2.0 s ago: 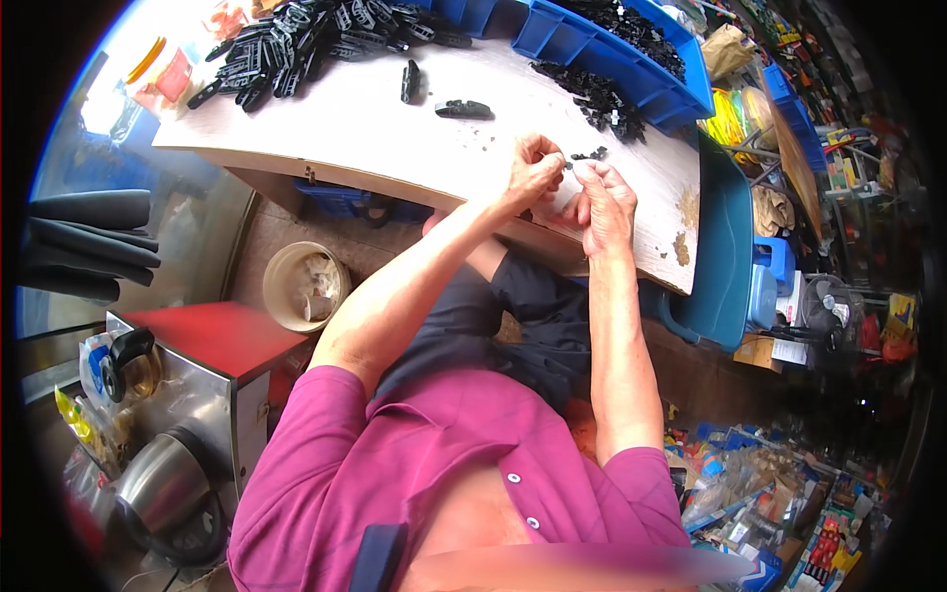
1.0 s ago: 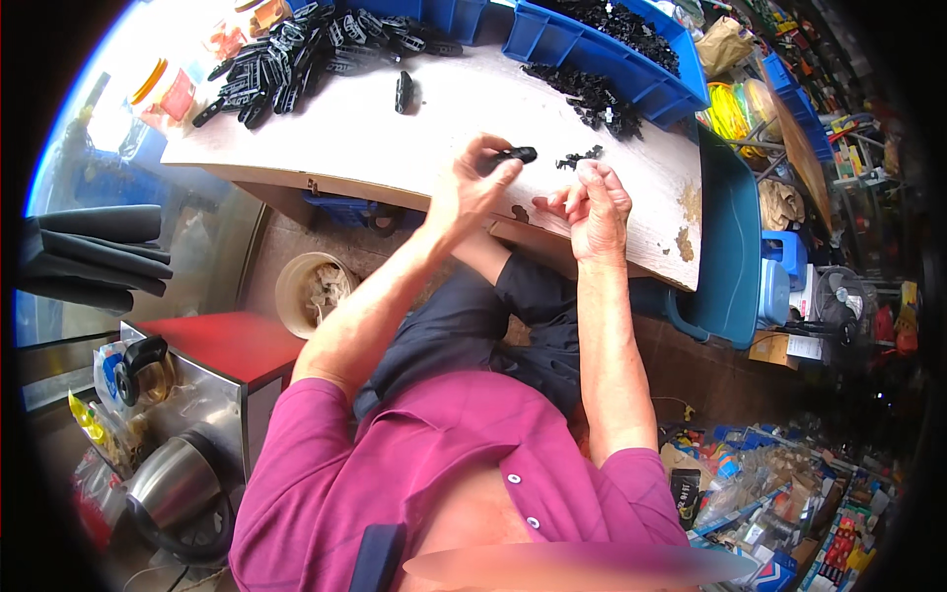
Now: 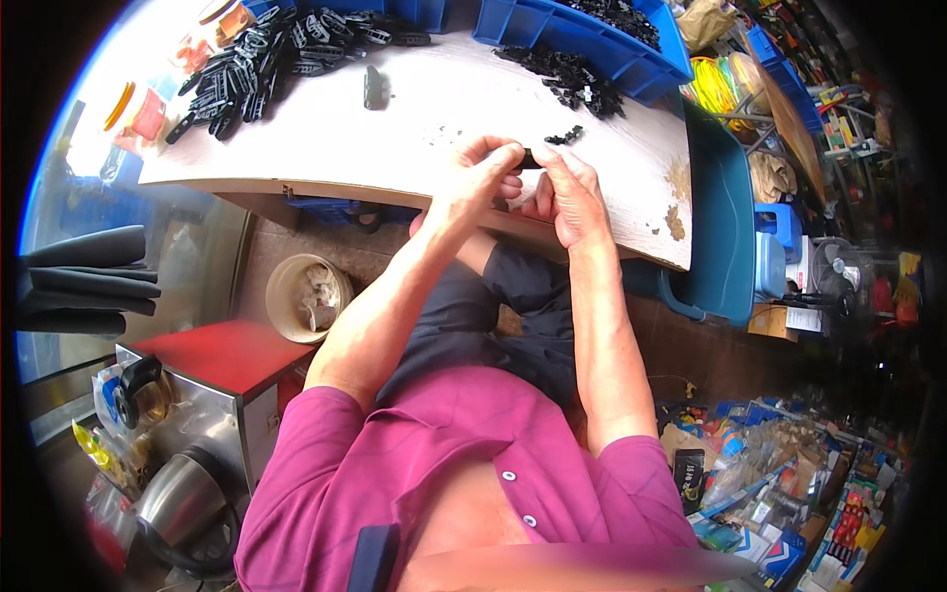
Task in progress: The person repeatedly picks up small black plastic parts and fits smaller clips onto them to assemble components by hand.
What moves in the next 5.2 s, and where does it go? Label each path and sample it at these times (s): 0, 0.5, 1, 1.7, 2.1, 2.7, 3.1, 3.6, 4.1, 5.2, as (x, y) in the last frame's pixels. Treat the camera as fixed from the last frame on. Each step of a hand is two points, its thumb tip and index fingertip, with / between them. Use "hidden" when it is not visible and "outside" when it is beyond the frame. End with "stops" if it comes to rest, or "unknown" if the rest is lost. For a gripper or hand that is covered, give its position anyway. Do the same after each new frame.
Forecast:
long black plastic part: (527, 158) (556, 169) hidden hidden hidden hidden hidden hidden hidden hidden
long black plastic part: (373, 87) (373, 87) (373, 87) (373, 87) (369, 73) (405, 89) (523, 156) (537, 164) (549, 167) (679, 185)
small black clip: (553, 139) (553, 139) (575, 149) (582, 160) (576, 170) (582, 167) (564, 150) (552, 156) hidden hidden
left hand: (517, 148)/(518, 149) (541, 146)/(538, 139) (569, 154)/(572, 154) (570, 157)/(570, 165) (411, 91)/(391, 75) (401, 98)/(392, 91) (515, 168)/(518, 152) (538, 170)/(541, 155) (545, 148)/(536, 153) (363, 40)/(368, 14)
right hand: (540, 150)/(533, 161) (585, 159)/(576, 174) (645, 171)/(636, 168) (596, 164)/(588, 166) (595, 173)/(594, 172) (599, 170)/(596, 166) (584, 158)/(577, 152) (567, 162)/(569, 158) (569, 156)/(565, 157) (700, 186)/(678, 193)

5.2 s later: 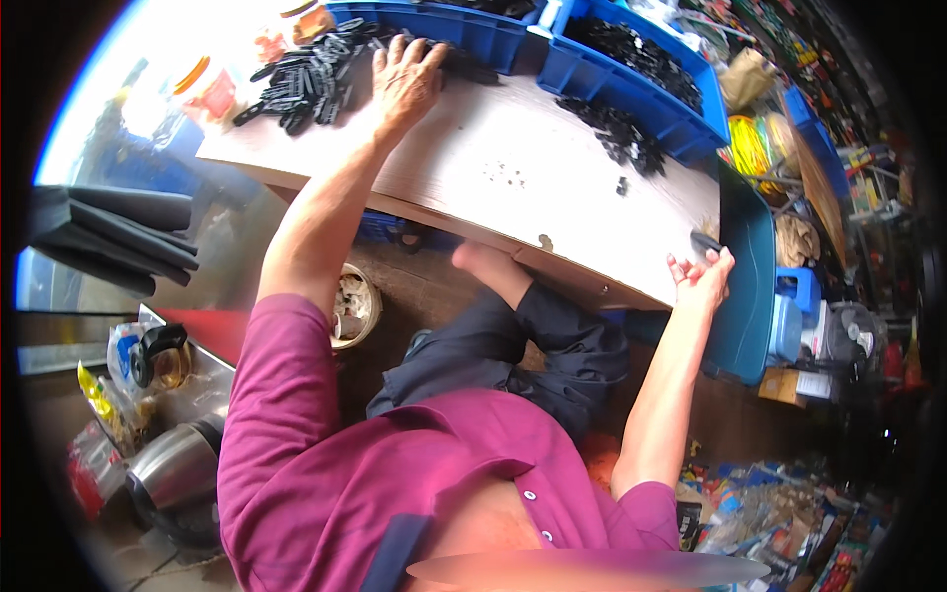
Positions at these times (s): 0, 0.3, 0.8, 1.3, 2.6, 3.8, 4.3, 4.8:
long black plastic part: hidden hidden (523, 117) (523, 117) (547, 124) (588, 197) (595, 200) (599, 199)
small black clip: (621, 186) (621, 186) (611, 175) (578, 201) (589, 196) (602, 200) hidden hidden
left hand: (438, 69)/(446, 44) (470, 106)/(480, 86) (459, 116)/(485, 89) (588, 176)/(580, 182) (532, 126)/(543, 102) (596, 213)/(600, 200) (600, 190)/(596, 198) (590, 185)/(590, 190)
right hand: (727, 247)/(706, 252) (665, 214)/(664, 224) (614, 190)/(621, 196) (583, 203)/(584, 207) (602, 209)/(605, 201) (617, 210)/(617, 209) (609, 206)/(610, 205) (607, 196)/(608, 204)

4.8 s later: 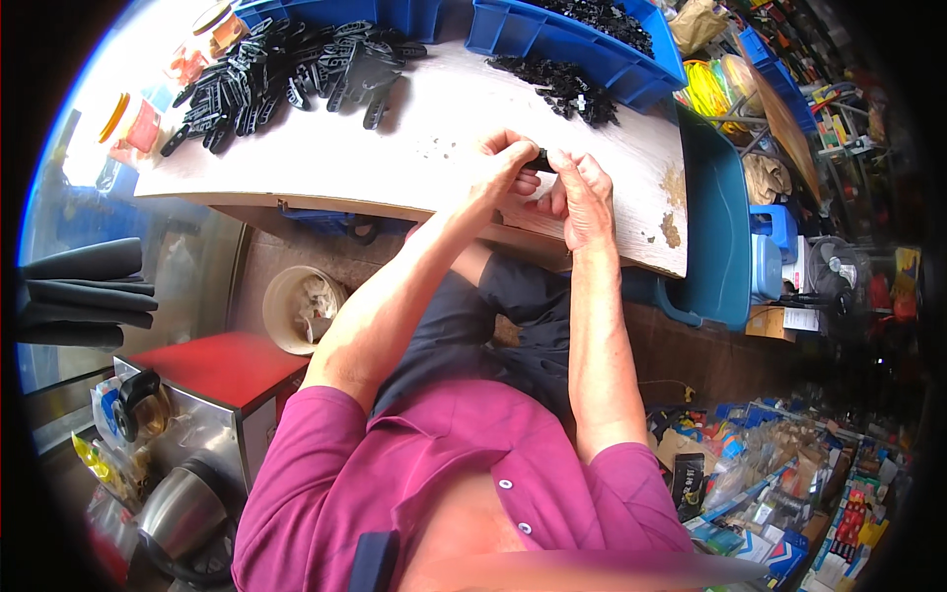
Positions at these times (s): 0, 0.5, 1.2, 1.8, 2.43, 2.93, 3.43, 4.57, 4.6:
long black plastic part: (539, 161) (533, 160) (538, 161) (547, 167) (621, 183) hidden hidden hidden hidden
long black plastic part: (376, 107) (376, 107) (376, 107) (376, 107) (376, 107) (376, 107) (376, 107) (397, 116) (397, 116)
small black clip: hidden hidden hidden hidden hidden (551, 125) (567, 159) (579, 172) (580, 172)
left hand: (534, 145)/(536, 151) (535, 164)/(539, 153) (543, 169)/(545, 157) (531, 150)/(532, 154) (539, 107)/(549, 98) (545, 129)/(545, 124) (554, 169)/(555, 167) (399, 121)/(384, 110) (400, 124)/(385, 109)
right hand: (555, 154)/(558, 163) (555, 162)/(556, 158) (559, 163)/(560, 159) (549, 157)/(548, 176) (635, 178)/(626, 200) (625, 167)/(617, 171) (575, 170)/(572, 165) (596, 176)/(593, 175) (596, 176)/(593, 175)

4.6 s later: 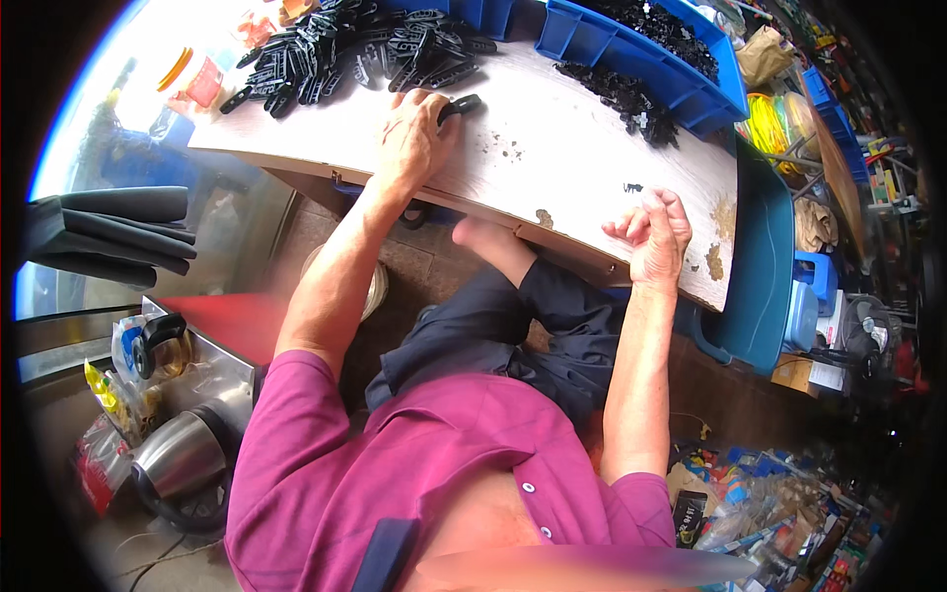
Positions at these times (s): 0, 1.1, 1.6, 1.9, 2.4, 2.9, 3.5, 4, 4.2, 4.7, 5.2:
long black plastic part: (460, 107) (541, 163) (599, 194) (591, 190) (594, 189) (608, 191) hidden hidden hidden hidden hidden
small black clip: (633, 188) (636, 189) (616, 178) (604, 182) hidden hidden hidden hidden hidden hidden hidden
small black clip: hidden hidden hidden hidden hidden hidden hidden (587, 110) (600, 142) (605, 182) (610, 178)
left hand: (463, 115)/(449, 98) (533, 161)/(536, 142) (601, 201)/(603, 183) (603, 197)/(604, 186) (588, 166)/(586, 173) (585, 165)/(586, 159) (560, 86)/(569, 72) (582, 111)/(579, 111) (591, 141)/(587, 143) (591, 170)/(588, 165) (470, 88)/(480, 65)
right hand: (649, 194)/(646, 194) (650, 197)/(650, 192) (636, 188)/(636, 184) (619, 192)/(621, 186) (613, 179)/(607, 184) (633, 187)/(618, 203) (731, 231)/(716, 235) (671, 193)/(667, 197) (646, 179)/(641, 179) (621, 183)/(621, 183) (628, 181)/(629, 186)

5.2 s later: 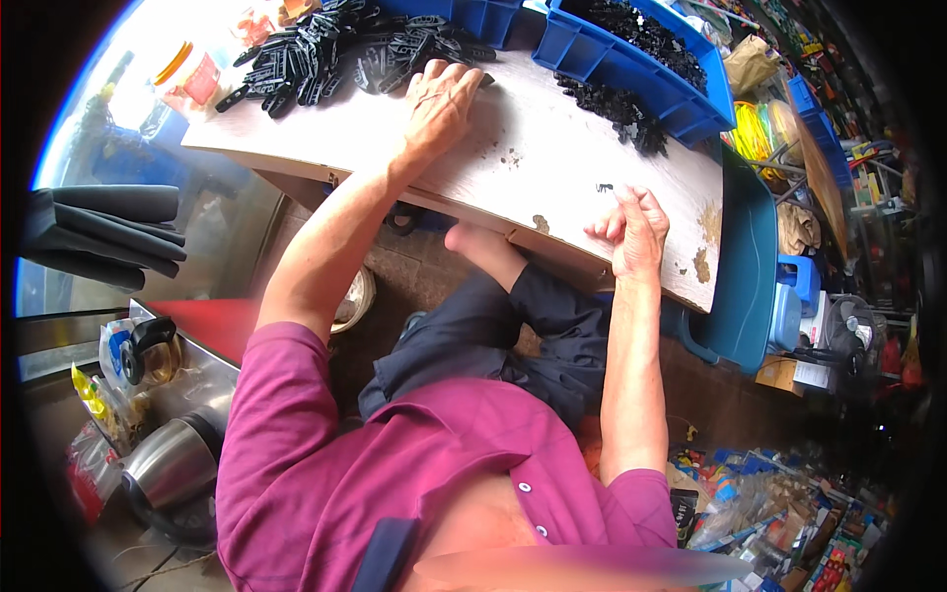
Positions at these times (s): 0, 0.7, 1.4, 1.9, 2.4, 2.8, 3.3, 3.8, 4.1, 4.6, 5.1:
long black plastic part: (482, 80) (488, 109) (579, 187) (588, 193) (583, 195) (662, 190) hidden hidden hidden hidden hidden
left hand: (468, 96)/(479, 73) (488, 118)/(480, 106) (587, 197)/(588, 180) (589, 180)/(589, 184) (582, 181)/(582, 181) (592, 192)/(587, 185) (590, 201)/(589, 196) (590, 201)/(589, 194) (597, 200)/(594, 192) (597, 200)/(595, 192) (594, 184)/(591, 168)
right hand: (621, 190)/(622, 194) (626, 189)/(623, 191) (611, 185)/(611, 184) (605, 184)/(603, 186) (597, 184)/(587, 198) (683, 201)/(661, 207) (660, 156)/(659, 162) (628, 128)/(633, 131) (634, 135)/(639, 140) (637, 139)/(639, 145) (639, 154)/(639, 159)

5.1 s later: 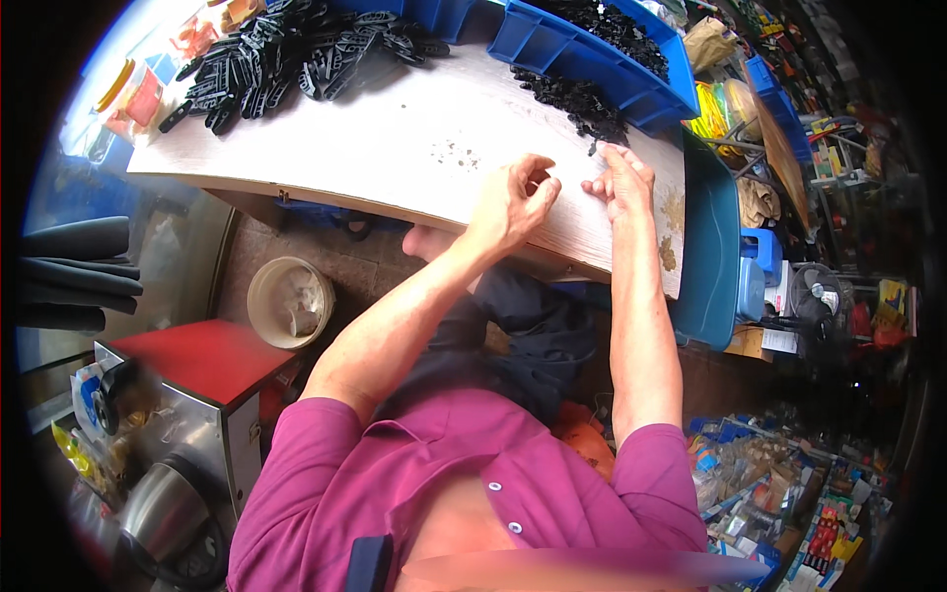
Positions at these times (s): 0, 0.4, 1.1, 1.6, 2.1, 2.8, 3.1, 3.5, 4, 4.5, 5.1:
long black plastic part: hidden hidden hidden (427, 105) (433, 118) (538, 178) (549, 183) (544, 183) (599, 172) hidden hidden
small black clip: (593, 147) (571, 163) (561, 164) (564, 165) (565, 165) (553, 173) hidden hidden hidden hidden hidden
left hand: (557, 180)/(552, 163) (568, 158)/(574, 158) (378, 61)/(364, 45) (422, 101)/(417, 95) (432, 123)/(422, 109) (549, 188)/(551, 173) (545, 169)/(539, 177) (537, 165)/(536, 168) (548, 171)/(548, 171) (519, 279)/(508, 263) (516, 270)/(493, 249)
right hand: (601, 144)/(601, 149) (576, 159)/(576, 166) (576, 165)/(576, 170) (580, 167)/(580, 172) (581, 168)/(577, 170) (565, 176)/(563, 174) (562, 173)/(558, 172) (555, 166)/(556, 188) (625, 171)/(609, 193) (670, 213)/(657, 217) (645, 207)/(642, 210)

